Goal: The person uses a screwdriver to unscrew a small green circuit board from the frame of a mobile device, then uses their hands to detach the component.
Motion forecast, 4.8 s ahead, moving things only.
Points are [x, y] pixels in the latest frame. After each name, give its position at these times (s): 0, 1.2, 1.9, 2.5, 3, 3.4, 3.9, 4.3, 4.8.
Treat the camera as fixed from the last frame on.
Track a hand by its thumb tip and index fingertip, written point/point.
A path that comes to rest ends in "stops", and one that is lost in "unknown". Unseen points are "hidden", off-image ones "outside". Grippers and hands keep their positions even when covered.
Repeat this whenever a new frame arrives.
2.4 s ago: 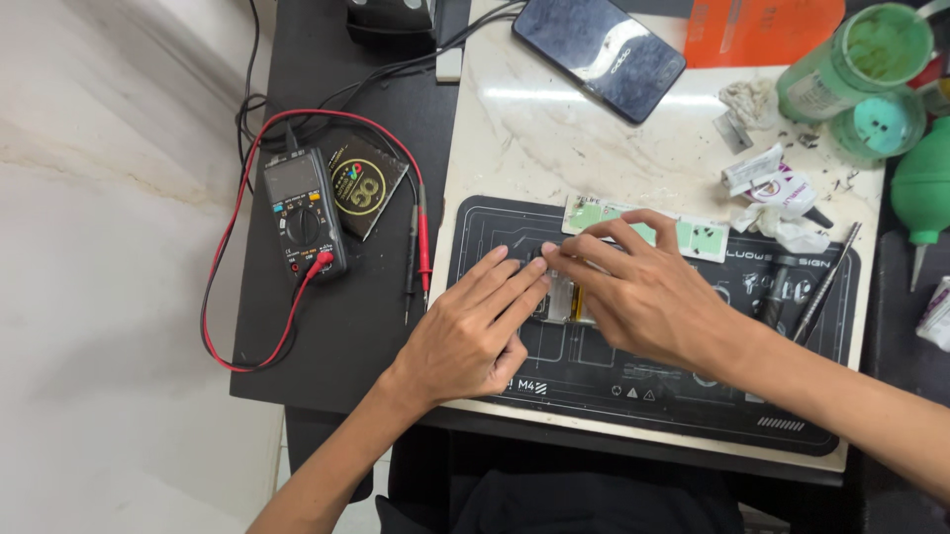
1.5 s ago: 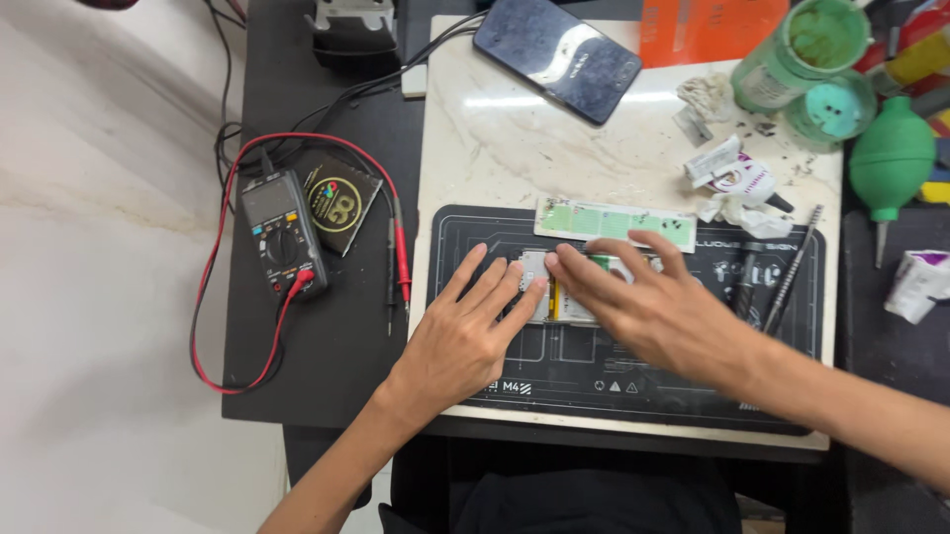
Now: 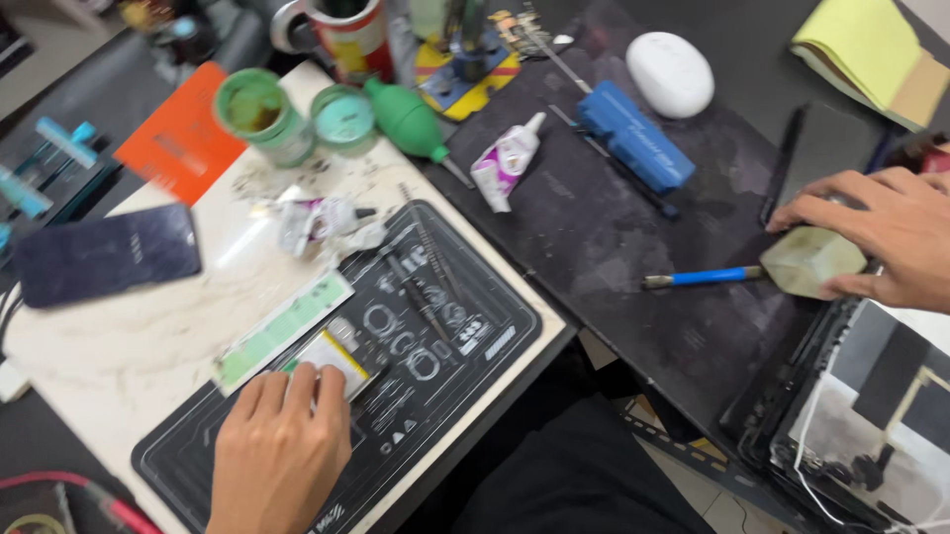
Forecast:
opened phone with exposed battery: [324, 371] [341, 345] stops
black precision screwdriver: [417, 297] [417, 297] [417, 297] [417, 297] [417, 297] [417, 297] [443, 233] [410, 200] [418, 203]
yellowish dispenser bottle with metal flip cap: [813, 261] [850, 191] [761, 68] [697, 15] [687, 22] [679, 28] [679, 28] hidden hidden
green and white screw holder strip: [282, 329] [282, 329] [282, 329] [282, 329] [282, 329] [317, 306] [358, 278] [346, 281] [325, 296]
left hand: [332, 395]/[326, 388] [695, 239]/[750, 205] [718, 213]/[738, 198] [696, 195]/[722, 179] [622, 231]/[649, 194] [415, 238]/[401, 231] [331, 264]/[339, 260] [323, 287]/[323, 286] [326, 300]/[333, 286]
right hand: [830, 295]/[778, 226] [876, 222]/[846, 162] [794, 94]/[784, 41] [715, 35]/[706, 17] [642, 58]/[583, 14] [478, 244]/[486, 225] [440, 251]/[470, 239] [412, 204]/[411, 204] [424, 208]/[427, 210]

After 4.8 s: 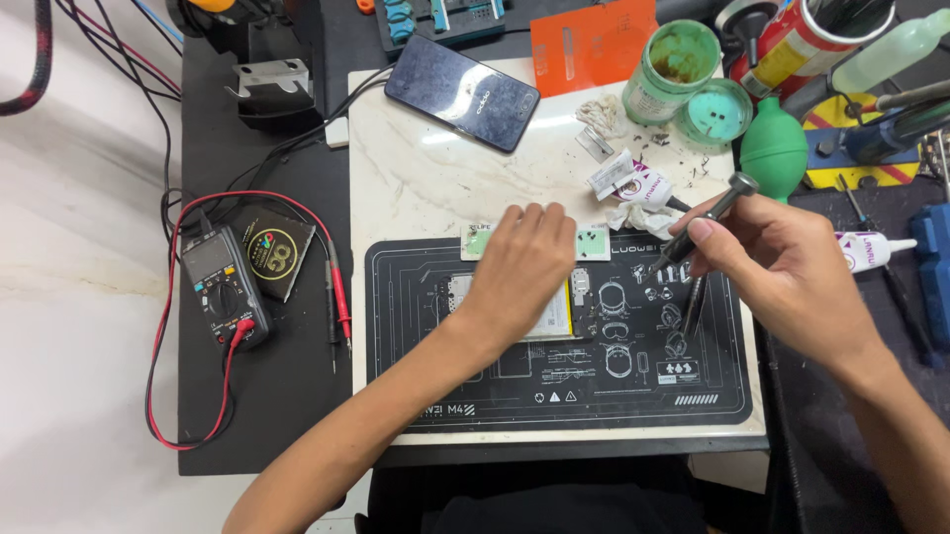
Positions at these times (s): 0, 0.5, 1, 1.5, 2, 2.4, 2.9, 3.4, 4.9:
black precision screwdriver: [701, 225] [647, 237] [610, 247] [595, 256] [575, 245] [530, 240] [492, 261] stops
left hand: [538, 246]/[552, 240] [519, 255]/[519, 260] [500, 262]/[507, 266] [504, 263]/[516, 262] [486, 269]/[499, 221] [484, 342]/[475, 298] [484, 335]/[478, 297] [485, 335]/[477, 297] [496, 358]/[482, 308]
right hand: [697, 233]/[687, 234] [646, 252]/[632, 219] [614, 264]/[617, 230] [597, 274]/[601, 234] [571, 271]/[572, 221] [540, 262]/[571, 214] [510, 285]/[516, 245] [509, 286]/[515, 248] [498, 271]/[519, 241]

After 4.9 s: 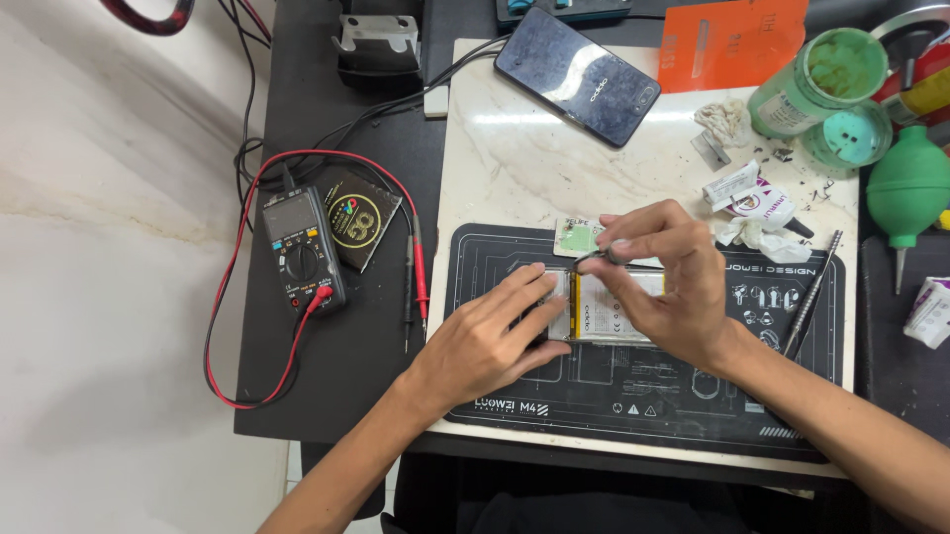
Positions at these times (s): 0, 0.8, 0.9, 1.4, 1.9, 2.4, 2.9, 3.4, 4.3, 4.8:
opened phone with exposed battery: [603, 306] [600, 294] [602, 294] [610, 299] [634, 298] [634, 298] [634, 298] [634, 298] [614, 291] [611, 286]
black precision screwdriver: [600, 255] [601, 236] [599, 236] [750, 207] [744, 203] [733, 223] [744, 233] [748, 238] [597, 305] [589, 313]
left hand: [565, 353]/[559, 301] [561, 331]/[549, 290] [563, 331]/[552, 289] [591, 280]/[577, 262] [640, 268]/[637, 253] [648, 275]/[647, 254] [647, 274]/[643, 263] [653, 273]/[648, 267] [565, 312]/[567, 215] [564, 313]/[569, 214]
right hand: [588, 266]/[626, 240] [598, 239]/[624, 223] [591, 245]/[620, 227] [771, 202]/[824, 180] [759, 208]/[802, 181] [761, 218]/[816, 189] [771, 236]/[830, 209] [778, 237]/[855, 210] [611, 321]/[621, 297] [581, 339]/[608, 306]

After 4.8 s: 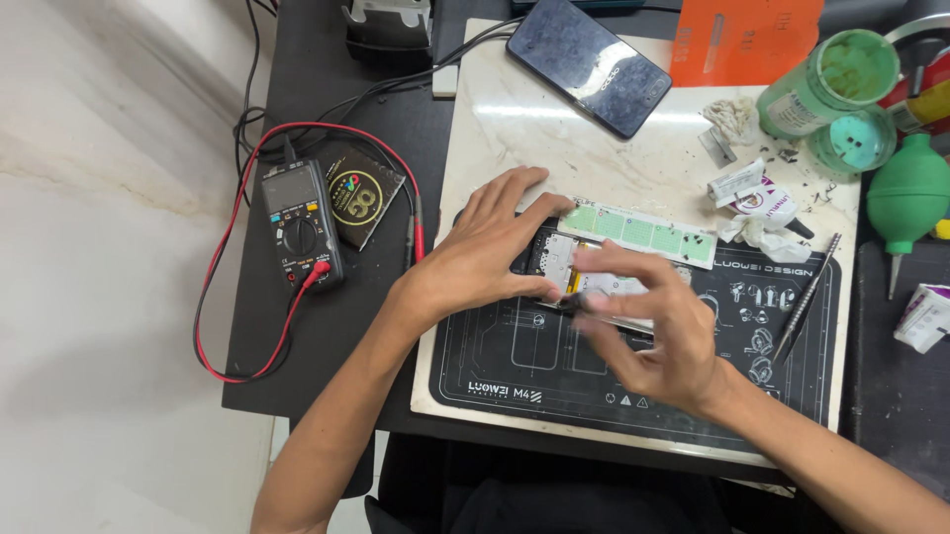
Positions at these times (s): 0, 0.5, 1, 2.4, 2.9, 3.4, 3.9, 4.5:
black precision screwdriver: [582, 303] [587, 287] [579, 309] [726, 183] [743, 182] [728, 217] [717, 244] [674, 241]
left hand: [557, 303]/[566, 202] [558, 303]/[567, 204] [555, 303]/[563, 204] [614, 283]/[610, 224] [623, 274]/[620, 242] [634, 284]/[631, 267] [624, 272]/[621, 266] [594, 244]/[587, 238]
right hand: [573, 328]/[601, 296] [585, 312]/[610, 284] [576, 324]/[603, 298] [735, 183]/[775, 150] [761, 177]/[811, 149] [746, 204]/[817, 178] [746, 240]/[818, 218] [678, 258]/[758, 241]

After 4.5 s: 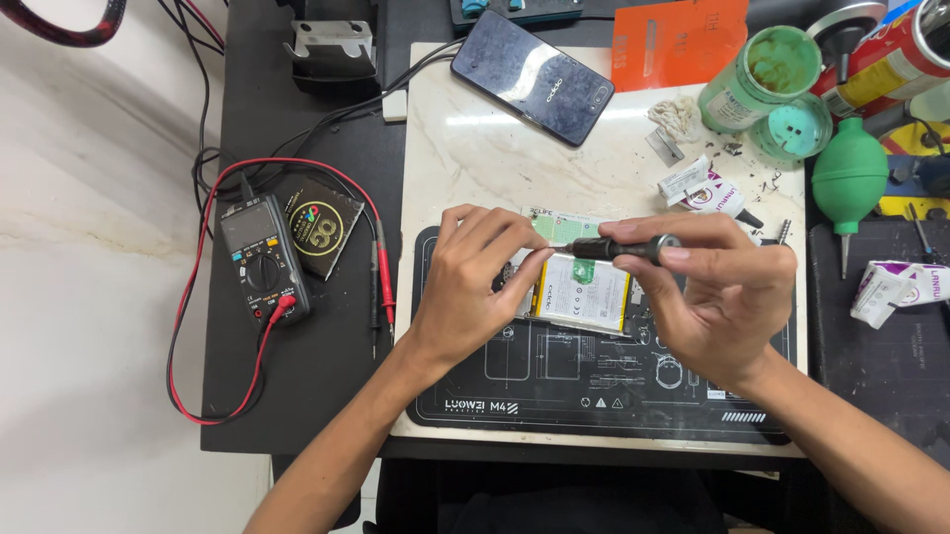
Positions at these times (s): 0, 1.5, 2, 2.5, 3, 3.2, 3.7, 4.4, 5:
black precision screwdriver: [615, 249] [553, 210] [511, 233] [505, 237] [513, 235] [507, 233] [503, 242] [651, 189] [683, 188]
left hand: [546, 256]/[539, 251] [466, 220]/[456, 160] [478, 253]/[484, 224] [490, 272]/[490, 235] [494, 277]/[493, 239] [494, 277]/[493, 238] [492, 275]/[488, 237] [536, 249]/[536, 237] [595, 240]/[592, 224]
right hand: [622, 264]/[687, 244] [566, 218]/[592, 191] [525, 245]/[528, 222] [503, 247]/[514, 220] [503, 241]/[523, 212] [511, 242]/[526, 218] [509, 248]/[519, 234] [663, 187]/[694, 152] [696, 183]/[739, 153]

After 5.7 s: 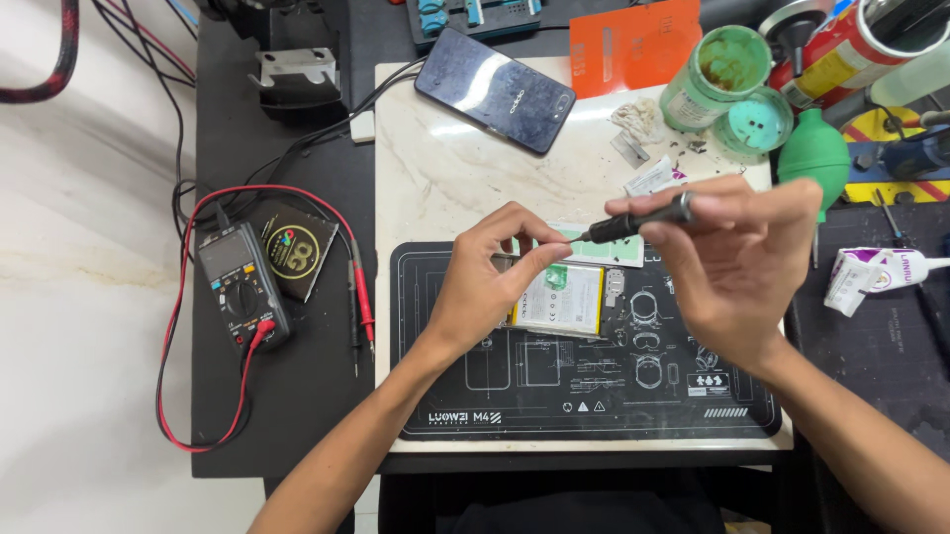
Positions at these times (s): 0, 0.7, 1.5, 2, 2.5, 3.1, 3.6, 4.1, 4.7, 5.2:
black precision screwdriver: [631, 223] [611, 236] [485, 286] [469, 289] [472, 290] [473, 286] [475, 293] [474, 292] [469, 295] [466, 295]
left hand: [561, 253]/[560, 249] [552, 259]/[542, 250] [436, 169]/[449, 159] stops
right hand: [658, 227]/[713, 199] [628, 240]/[686, 222] [504, 299]/[501, 278] [482, 299]/[480, 278] [479, 307]/[484, 281] [473, 300]/[478, 276] [470, 305]/[480, 280] [475, 304]/[470, 288] [466, 317]/[461, 279] [475, 313]/[471, 281]

